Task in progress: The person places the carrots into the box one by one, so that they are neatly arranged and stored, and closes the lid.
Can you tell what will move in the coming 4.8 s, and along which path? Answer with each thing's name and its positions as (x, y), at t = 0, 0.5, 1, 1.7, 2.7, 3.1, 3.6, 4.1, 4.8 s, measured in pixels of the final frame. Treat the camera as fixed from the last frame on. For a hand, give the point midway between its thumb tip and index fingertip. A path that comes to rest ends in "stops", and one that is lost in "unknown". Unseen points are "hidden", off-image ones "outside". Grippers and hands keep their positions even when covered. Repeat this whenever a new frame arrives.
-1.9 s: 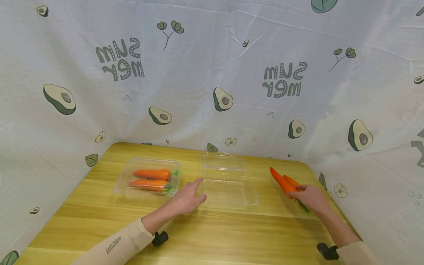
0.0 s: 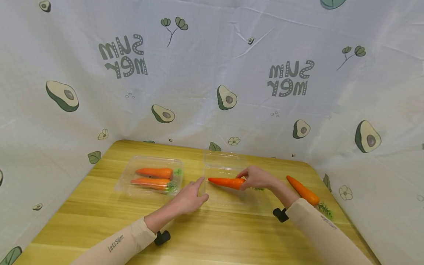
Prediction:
orange carrot: (304, 191) (304, 191) (304, 191) (304, 191) (304, 191) (304, 192) (304, 192) (304, 193) (296, 186)
right hand: (246, 187) (245, 186) (246, 184) (271, 180) (315, 189) (320, 195) (323, 201) (323, 201) (316, 194)

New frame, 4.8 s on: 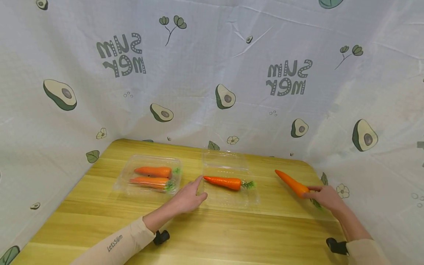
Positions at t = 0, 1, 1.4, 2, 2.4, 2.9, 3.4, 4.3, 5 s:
orange carrot: (294, 185) (266, 175) (252, 176) (232, 182) (227, 188) (226, 192) (226, 193) (226, 197) (226, 197)
left hand: (212, 185) (212, 185) (212, 185) (212, 185) (212, 185) (212, 185) (212, 186) (213, 178) (214, 162)
right hand: (314, 192) (286, 181) (272, 181) (253, 184) (247, 189) (246, 194) (245, 198) (247, 188) (258, 167)

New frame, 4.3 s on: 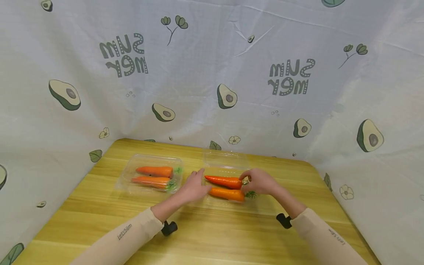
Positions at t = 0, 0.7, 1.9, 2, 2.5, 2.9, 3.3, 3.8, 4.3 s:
clear plastic box with hinged lid: (229, 183) (229, 183) (239, 191) (240, 190) (241, 184) (241, 184) (241, 185) (242, 185) (243, 189)
left hand: (215, 178) (215, 162) (223, 176) (223, 177) (220, 170) (219, 163) (219, 159) (220, 158) (220, 163)
right hand: (248, 187) (259, 167) (262, 175) (263, 176) (265, 174) (267, 170) (268, 168) (270, 167) (273, 170)

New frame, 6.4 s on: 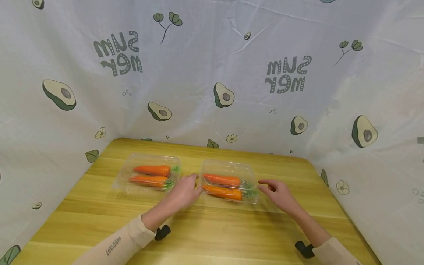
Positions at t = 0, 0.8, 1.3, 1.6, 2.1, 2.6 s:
left hand: (208, 183) (212, 196) stops
right hand: (266, 185) (264, 201) stops

